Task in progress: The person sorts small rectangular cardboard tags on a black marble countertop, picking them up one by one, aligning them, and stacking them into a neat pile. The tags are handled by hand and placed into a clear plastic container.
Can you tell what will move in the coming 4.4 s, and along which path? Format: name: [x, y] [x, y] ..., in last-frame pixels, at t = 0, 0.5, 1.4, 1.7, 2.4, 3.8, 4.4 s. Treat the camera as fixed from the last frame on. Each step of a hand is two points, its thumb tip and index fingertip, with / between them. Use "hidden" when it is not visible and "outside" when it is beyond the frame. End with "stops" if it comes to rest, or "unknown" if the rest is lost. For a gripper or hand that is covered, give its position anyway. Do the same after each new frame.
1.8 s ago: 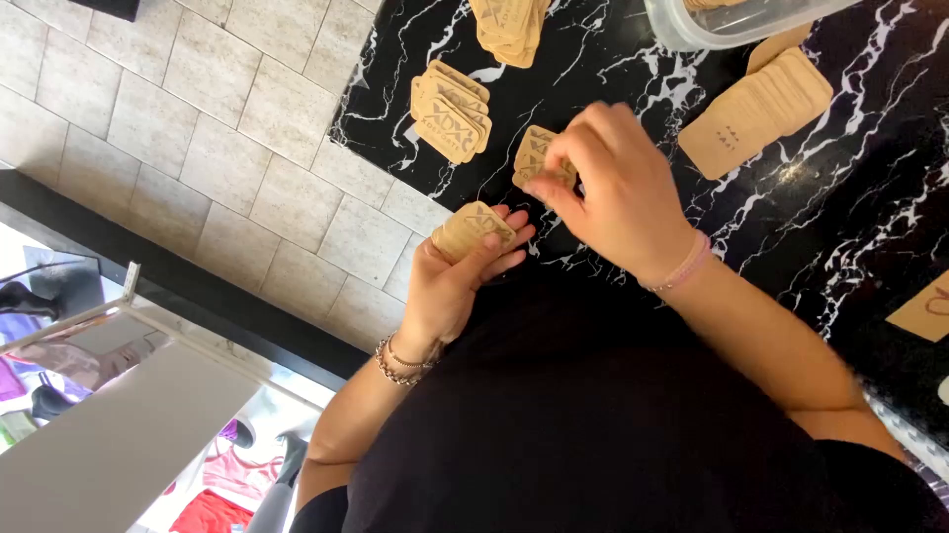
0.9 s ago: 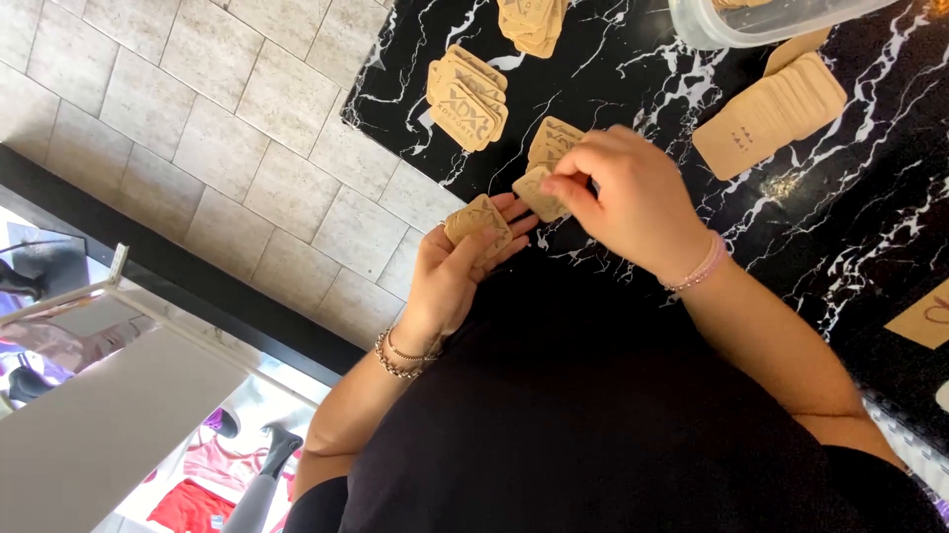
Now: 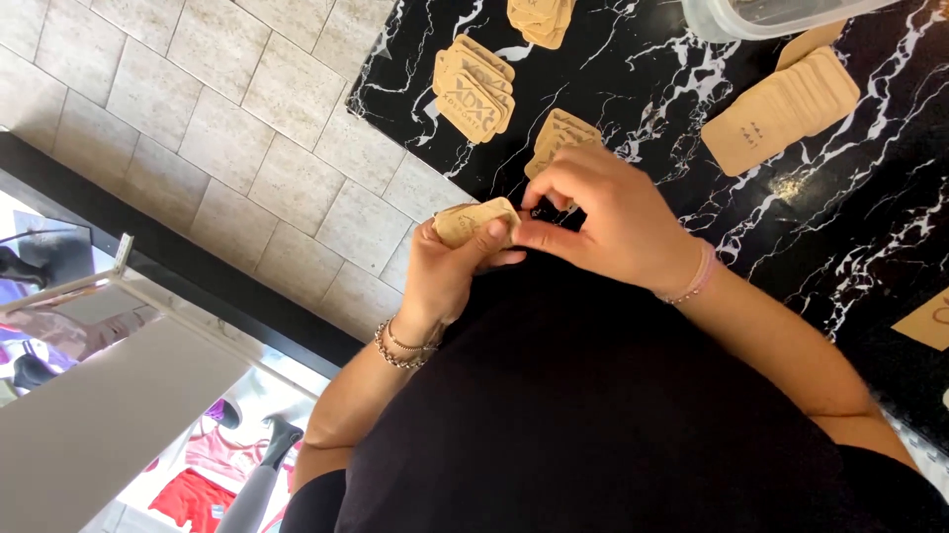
left hand: [499, 226]/[507, 214] [498, 226]/[511, 204] [493, 218]/[520, 210] [494, 236]/[520, 216] [492, 223]/[498, 220] [496, 226]/[500, 203] [485, 213]/[502, 196]
right hand: [513, 234]/[533, 212] [555, 169]/[586, 169] [552, 209]/[574, 211] [553, 201]/[592, 195] [563, 187]/[607, 189] [531, 215]/[546, 216] [531, 221]/[552, 220]

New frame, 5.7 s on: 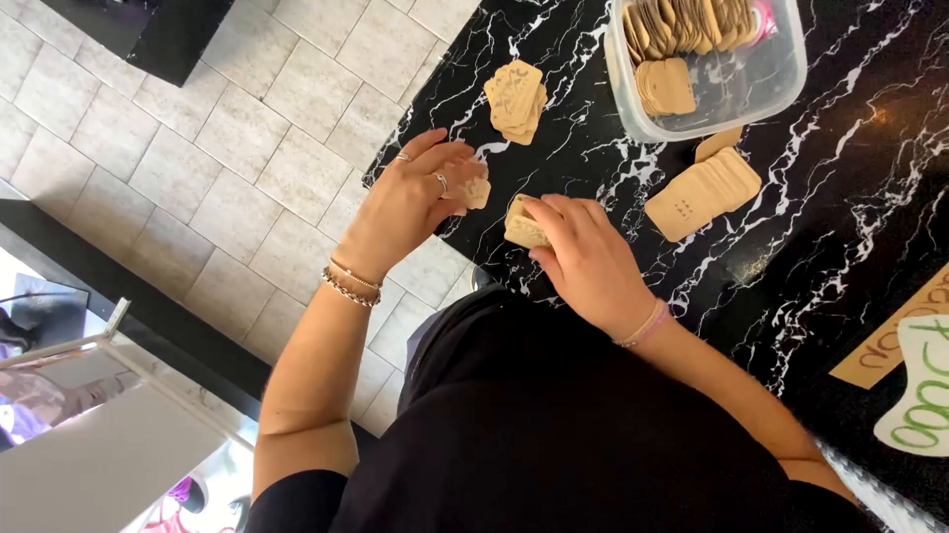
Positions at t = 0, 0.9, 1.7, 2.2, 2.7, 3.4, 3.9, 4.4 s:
stack of cardboard tags: [526, 224] [504, 215] hidden hidden hidden [463, 256] [517, 187] [497, 184]
pile of XOXO cardboard tags: [470, 190] [445, 172] stops
loose pile of cardboard tags: [515, 101] [519, 89] [555, 92] [523, 183] [486, 287] [524, 154] [528, 145] [530, 138]
left hand: [469, 208]/[471, 177] [536, 111]/[501, 105] [564, 97]/[551, 80] unknown
right hand: [532, 250]/[526, 201] [533, 137]/[537, 126] [556, 133]/[563, 128] unknown

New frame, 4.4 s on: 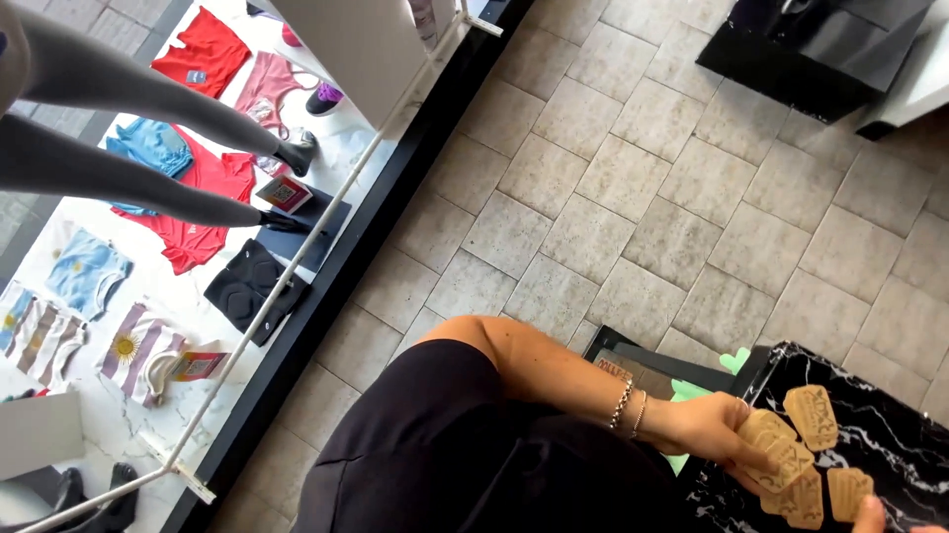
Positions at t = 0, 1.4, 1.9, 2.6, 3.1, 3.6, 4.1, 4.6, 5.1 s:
stack of cardboard tags: [773, 447] [757, 431] [757, 431] [757, 431] [754, 439] [766, 446] [762, 443] stops
loose pile of cardboard tags: [850, 493] [893, 513] stops
right hand: [838, 479]/[860, 471] [845, 493]/[883, 512] [884, 506]/outside [861, 504]/[876, 518] [883, 505]/outside [860, 502]/outside [865, 503]/[899, 524] [878, 510]/[871, 510] [866, 509]/[854, 508]

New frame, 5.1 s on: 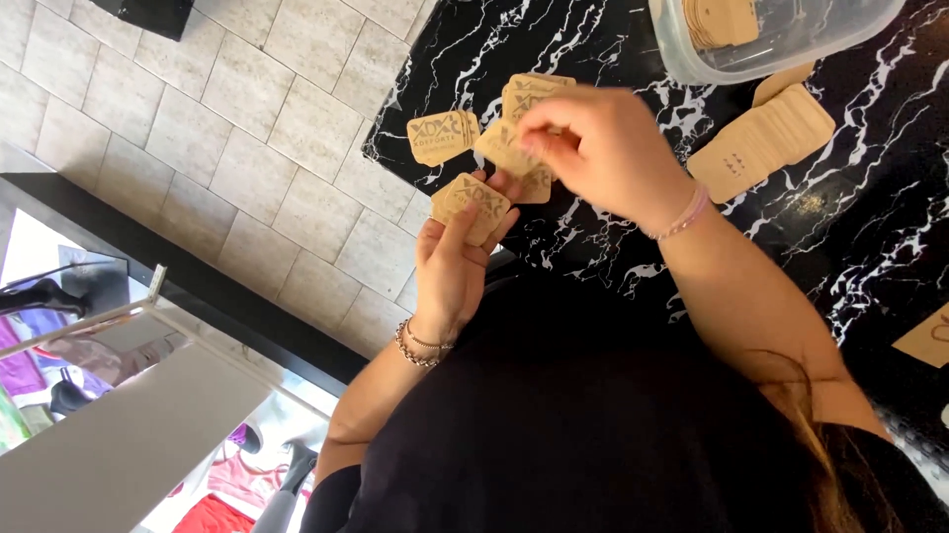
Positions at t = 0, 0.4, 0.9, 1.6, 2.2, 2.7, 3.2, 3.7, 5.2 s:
left hand: [474, 205]/[486, 179] [483, 213]/[491, 199] [477, 209]/[495, 183] [480, 214]/[489, 183] [476, 207]/[497, 177] [474, 206]/[491, 178] [476, 202]/[486, 188] [486, 211]/[492, 197] [458, 210]/[474, 171]
right hand: [526, 133]/[525, 145] [520, 122]/[546, 99] [545, 86]/[562, 71] [540, 88]/[568, 56] [540, 93]/[564, 70] [532, 121]/[532, 130] [504, 183]/[512, 174] [497, 196]/[525, 162] [528, 114]/[554, 104]

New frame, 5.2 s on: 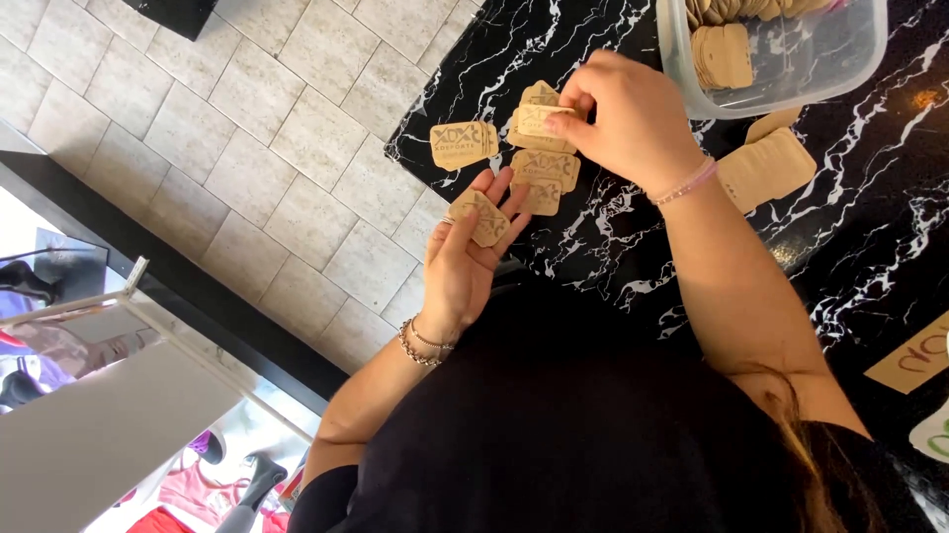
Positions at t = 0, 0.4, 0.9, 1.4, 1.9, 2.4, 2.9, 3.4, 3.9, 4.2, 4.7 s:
stack of cardboard tags: [477, 216] [475, 217] [490, 223] [533, 181] [535, 184] [547, 195] [550, 184] [546, 132] [562, 117] [565, 119] [577, 134]
loose pile of cardboard tags: [540, 116] [540, 116] [540, 116] [540, 116] [540, 116] [540, 116] [540, 116] [540, 116] [566, 109] hidden hidden
left hand: [473, 209]/[490, 175] [471, 202]/[488, 173] [474, 214]/[492, 168] [536, 210]/[524, 145] [535, 221]/[526, 159] [534, 221]/[530, 185] [526, 195]/[546, 167] [521, 156]/[566, 75] [544, 153]/[560, 89] [534, 151]/[559, 99] [536, 154]/[569, 112]
right hand: [543, 128]/[568, 121] [523, 178]/[541, 172] [509, 224]/[530, 204] [545, 196]/[586, 151] [548, 205]/[573, 174] [548, 213]/[566, 172] [558, 190]/[556, 169] [560, 137]/[570, 127] [562, 137]/[582, 80] [563, 138]/[574, 87] [567, 155]/[581, 108]

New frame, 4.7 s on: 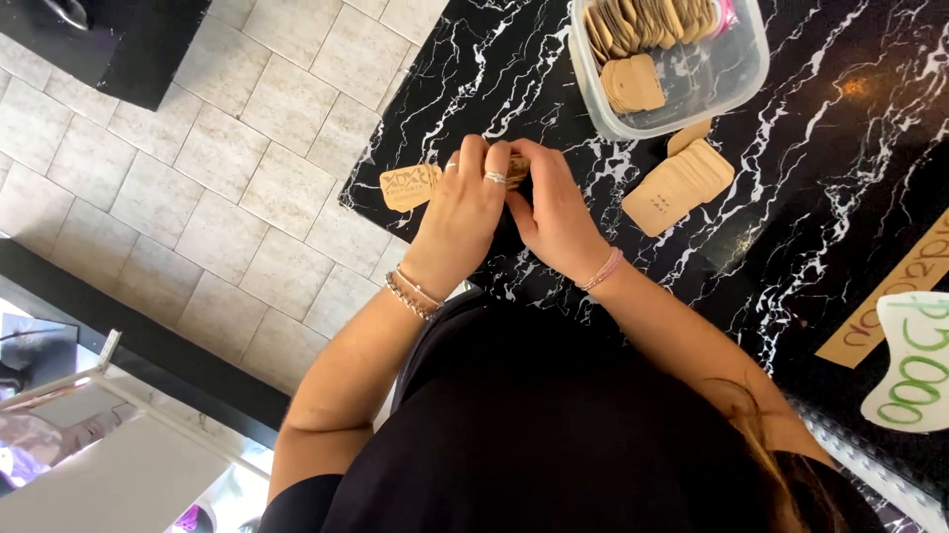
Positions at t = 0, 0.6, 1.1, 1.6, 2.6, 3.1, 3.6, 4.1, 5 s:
stack of cardboard tags: [513, 169] [485, 209] [419, 198] [406, 196] [434, 206] [421, 195] [426, 176] [442, 169] [458, 142]
left hand: [480, 190]/[502, 151] [484, 221]/[479, 174] [419, 217]/[404, 182] [411, 226]/[398, 183] [425, 220]/[428, 178] [431, 222]/[416, 158] [425, 218]/[413, 160] [424, 196]/[433, 153] [496, 224]/[511, 197]
right hand: [508, 188]/[512, 146] [502, 217]/[486, 174] [443, 198]/[431, 171] [429, 197]/[405, 169] [450, 203]/[424, 175] [447, 200]/[411, 158] [461, 200]/[445, 132] [454, 169]/[439, 138] [639, 213]/[728, 136]

